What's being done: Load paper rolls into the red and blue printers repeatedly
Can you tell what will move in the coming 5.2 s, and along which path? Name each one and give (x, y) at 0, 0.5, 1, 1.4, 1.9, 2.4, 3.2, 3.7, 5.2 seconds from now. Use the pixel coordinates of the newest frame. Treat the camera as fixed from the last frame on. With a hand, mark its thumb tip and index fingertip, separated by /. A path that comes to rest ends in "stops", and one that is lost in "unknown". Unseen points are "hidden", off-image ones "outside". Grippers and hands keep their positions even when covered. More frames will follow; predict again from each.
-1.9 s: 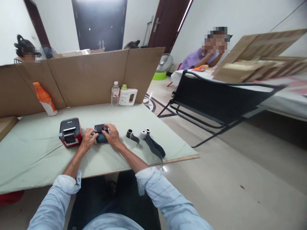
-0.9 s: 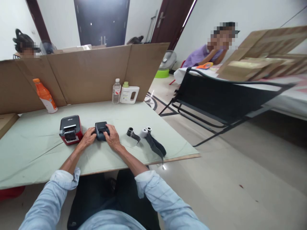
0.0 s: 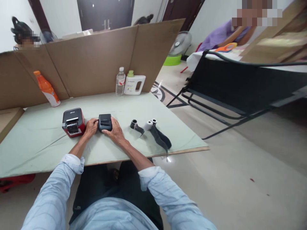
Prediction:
white paper roll with short dark tail: hidden hidden hidden hidden hidden hidden hidden (104, 118) (127, 126)
left hand: (97, 122)/(100, 122) (99, 121)/(100, 116) (99, 121)/(100, 116) (100, 121)/(101, 114) (100, 118)/(100, 115) (99, 121)/(98, 118) (100, 118)/(98, 117) (99, 121)/(102, 114) (122, 126)/(122, 124)
right hand: (102, 130)/(109, 117) (103, 131)/(109, 116) (104, 131)/(111, 116) (104, 130)/(111, 116) (104, 131)/(111, 117) (103, 131)/(110, 117) (103, 131)/(109, 116) (103, 130)/(108, 116) (123, 125)/(122, 125)

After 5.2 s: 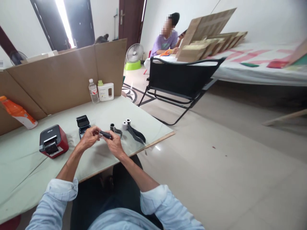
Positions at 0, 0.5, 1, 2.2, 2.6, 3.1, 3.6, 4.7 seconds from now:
white paper roll with short dark tail: (106, 135) (114, 132) (116, 131) (109, 130) (112, 129) (115, 131) stops
thin dark paper roll with short tail: (114, 128) (114, 128) (113, 127) (94, 129) (90, 133) (91, 136) (91, 149) (94, 138)
left hand: (102, 136)/(101, 134) (107, 134)/(114, 131) (110, 127)/(113, 126) (88, 127)/(90, 131) (84, 132)/(86, 134) (87, 134)/(85, 134) (90, 150)/(92, 149) (91, 144)/(95, 133)
right hand: (102, 134)/(102, 135) (118, 135)/(118, 130) (120, 132)/(118, 132) (108, 132)/(108, 129) (110, 131)/(111, 126) (96, 142)/(95, 131) (97, 147)/(94, 150) (95, 138)/(91, 139)

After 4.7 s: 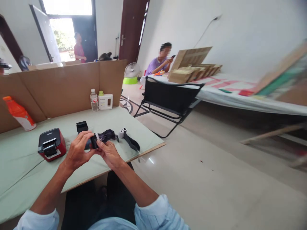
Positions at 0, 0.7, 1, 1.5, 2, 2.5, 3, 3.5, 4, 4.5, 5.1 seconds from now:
small blue printer: (83, 130) (83, 130) (83, 130) (83, 130) (83, 130) (83, 130) (83, 130) (83, 137) (84, 137) (82, 139) (82, 140)
thin dark paper roll with short tail: (96, 140) (93, 133) (85, 126) (85, 133) (84, 133) (84, 133) (83, 135) (84, 136) (84, 138) hidden hidden
left hand: (92, 146)/(96, 137) (86, 137)/(89, 136) (81, 130)/(84, 128) (82, 136)/(84, 133) (81, 136)/(84, 134) (82, 136)/(84, 135) (82, 136)/(85, 136) (76, 137)/(81, 133) (78, 130)/(79, 125) (84, 147)/(82, 136) (84, 151)/(82, 136)
right hand: (96, 141)/(92, 142) (89, 137)/(91, 138) (89, 127)/(85, 128) (92, 133)/(86, 133) (91, 132)/(86, 131) (91, 132)/(85, 132) (86, 135)/(83, 135) (87, 144)/(84, 143) (87, 146)/(84, 144) (86, 146)/(84, 143) (86, 150)/(86, 135)

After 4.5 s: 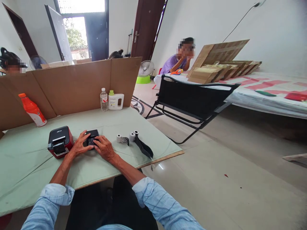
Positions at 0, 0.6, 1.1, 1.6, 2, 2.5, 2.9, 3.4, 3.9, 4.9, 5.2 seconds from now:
small blue printer: (91, 139) (92, 140) (92, 139) (93, 141) (93, 142) (93, 142) (92, 141) (93, 139) (91, 133) (109, 129) (109, 129)
left hand: (92, 146)/(91, 134) (91, 150)/(90, 135) (93, 148)/(89, 134) (93, 150)/(89, 135) (93, 151)/(87, 135) (94, 151)/(88, 135) (94, 150)/(88, 135) (92, 152)/(93, 131) (92, 142)/(87, 125) (105, 140)/(107, 127) (55, 148)/(44, 137)
right hand: (94, 145)/(92, 142) (93, 149)/(94, 134) (92, 148)/(95, 132) (94, 149)/(97, 134) (95, 149)/(98, 135) (95, 149)/(97, 135) (94, 148)/(96, 134) (93, 147)/(95, 134) (94, 141)/(98, 137) (99, 146)/(98, 146) (98, 148)/(98, 149)

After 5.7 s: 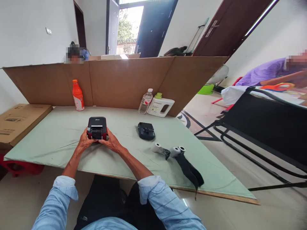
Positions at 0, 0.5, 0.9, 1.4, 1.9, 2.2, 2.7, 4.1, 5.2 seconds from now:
red and black printer: (97, 129) (121, 133) (122, 133) (122, 132) (121, 132) (121, 132) (121, 131) (122, 127) (124, 131)
thin paper roll with long black tail: (97, 134) (122, 138) (120, 136) (121, 134) (121, 134) (121, 136) (120, 137) (121, 134) (124, 122)
left hand: (99, 139)/(93, 129) (121, 145)/(116, 128) (112, 141)/(115, 129) (116, 136)/(116, 129) (116, 136)/(115, 130) (113, 137)/(115, 130) (113, 137)/(113, 132) (114, 134)/(113, 132) (122, 125)/(123, 124)
right hand: (98, 141)/(100, 127) (120, 144)/(127, 131) (122, 144)/(130, 131) (122, 143)/(130, 131) (124, 136)/(125, 126) (127, 138)/(122, 133) (128, 142)/(122, 135) (124, 140)/(129, 130) (123, 121)/(121, 121)

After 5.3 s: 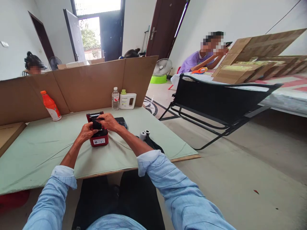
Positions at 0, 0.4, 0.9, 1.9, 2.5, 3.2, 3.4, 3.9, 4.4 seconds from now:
white paper roll with short dark tail: (133, 137) (133, 137) (133, 137) (133, 137) (133, 137) (135, 131) (138, 128) (151, 126) (149, 149)
thin paper roll with long black tail: (97, 124) (96, 121) (87, 127) (159, 134) (156, 131) (153, 132) stops
left hand: (98, 130)/(99, 127) (99, 127)/(100, 124) (85, 128)/(85, 126) (151, 126)/(156, 128) (148, 126)/(153, 121) (142, 129)/(147, 124) (143, 126)/(148, 122) (150, 127)/(157, 126) (155, 153)/(166, 148)
right hand: (96, 120)/(95, 122) (95, 112)/(93, 114) (92, 127)/(88, 128) (169, 145)/(164, 145) (164, 146)/(161, 141) (165, 147)/(169, 137) (166, 146)/(172, 136) (174, 135)/(166, 129) (159, 143)/(143, 147)

